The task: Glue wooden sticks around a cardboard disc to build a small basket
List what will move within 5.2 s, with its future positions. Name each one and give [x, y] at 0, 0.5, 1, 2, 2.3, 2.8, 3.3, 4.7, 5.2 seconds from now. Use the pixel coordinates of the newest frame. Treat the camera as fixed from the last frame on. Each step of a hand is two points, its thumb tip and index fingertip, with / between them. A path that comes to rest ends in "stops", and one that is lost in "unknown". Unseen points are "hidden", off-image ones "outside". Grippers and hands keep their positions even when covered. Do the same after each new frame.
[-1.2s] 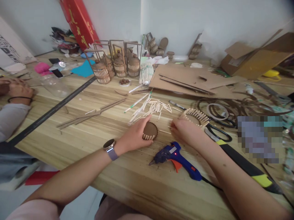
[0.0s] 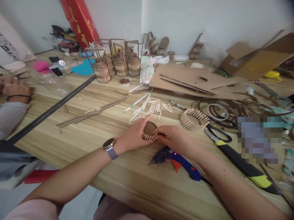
left hand: [152, 141]/[154, 115] [152, 142]/[153, 115] [152, 142]/[154, 116] [153, 143]/[154, 117] [154, 144]/[154, 118] [154, 143]/[155, 119] [154, 145]/[155, 118] [151, 139]/[152, 113] [148, 115]/[148, 104]
right hand: [157, 136]/[152, 137] [156, 137]/[152, 139] [156, 137]/[153, 140] [154, 137]/[155, 139] [154, 137]/[155, 140] [155, 137]/[154, 140] [154, 137]/[155, 141] [178, 144]/[181, 147] [184, 168]/[184, 163]

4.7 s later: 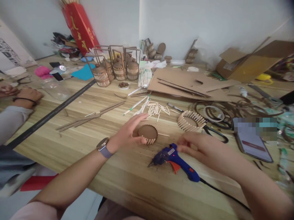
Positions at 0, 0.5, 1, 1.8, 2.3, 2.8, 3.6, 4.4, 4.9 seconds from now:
blue hot glue gun: [171, 154] [172, 154] [172, 153] [172, 153] [172, 152] [172, 152] [210, 137] [203, 146] [199, 142]
cardboard disc partly rimmed with sticks: [147, 134] [147, 134] [147, 134] [147, 134] [147, 134] [147, 134] [149, 134] [156, 144] [156, 135]
pile of short wooden sticks: [157, 109] [157, 109] [157, 109] [157, 109] [157, 109] [168, 111] [168, 113] stops
left hand: [149, 141]/[150, 116] [147, 118]/[146, 107] [138, 103]/[139, 98] [141, 113]/[137, 113] [146, 119]/[147, 107] [170, 117]/[169, 108] [150, 151]/[149, 114] [155, 160]/[165, 126] [162, 158]/[168, 155]
right hand: [176, 146]/[179, 149] [182, 170]/[183, 165] [181, 168]/[183, 165] [179, 167]/[182, 165] [179, 166]/[182, 164] [178, 167]/[182, 163] [202, 148]/[200, 147] [191, 154]/[188, 156] [190, 151]/[189, 153]

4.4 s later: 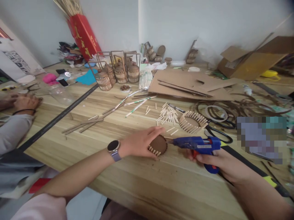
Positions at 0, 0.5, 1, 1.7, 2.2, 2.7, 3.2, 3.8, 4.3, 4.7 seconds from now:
blue hot glue gun: [202, 145] [199, 142] [200, 143] [198, 147] [194, 157] [192, 160] [190, 159] [189, 159] [189, 159] [192, 160]
cardboard disc partly rimmed with sticks: [158, 145] [156, 136] stops
left hand: [157, 161]/[166, 127] [162, 158]/[168, 155] unknown
right hand: [192, 155]/[190, 157] [191, 151]/[190, 153] [191, 152]/[190, 154] [188, 155]/[188, 156] [183, 163]/[186, 164] [180, 163]/[183, 162] [180, 162]/[183, 163] [180, 160]/[185, 164] [181, 161]/[185, 164] [184, 160]/[186, 160]

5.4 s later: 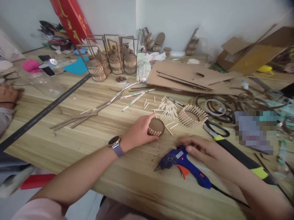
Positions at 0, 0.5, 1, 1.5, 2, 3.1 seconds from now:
short wooden stick: [169, 130] [168, 129] [164, 129] [163, 135] [160, 136] [160, 135]
right hand: [183, 148]/[179, 147] [170, 130]/[172, 134] [169, 132]/[162, 126] [164, 134]/[165, 135] [162, 134]/[163, 136] [161, 134]/[164, 136]

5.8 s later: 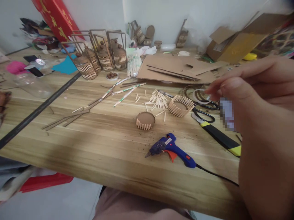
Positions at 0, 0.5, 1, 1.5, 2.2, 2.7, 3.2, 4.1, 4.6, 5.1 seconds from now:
blue hot glue gun: [168, 143] [168, 143] [173, 138] [184, 125] [178, 135] stops

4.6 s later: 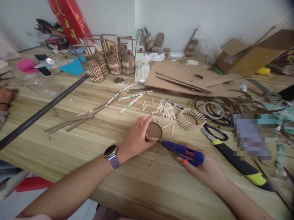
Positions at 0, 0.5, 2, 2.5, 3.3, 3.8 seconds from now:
blue hot glue gun: [187, 153] [187, 154] [179, 159] stops
short wooden stick: [173, 130] [173, 130] [172, 131] [172, 133] [160, 140] [159, 141]
right hand: [177, 155]/[179, 160] [177, 155]/[178, 159] [179, 134]/[170, 133] [174, 136]/[171, 137] [162, 141]/[159, 143] [161, 139]/[160, 144]

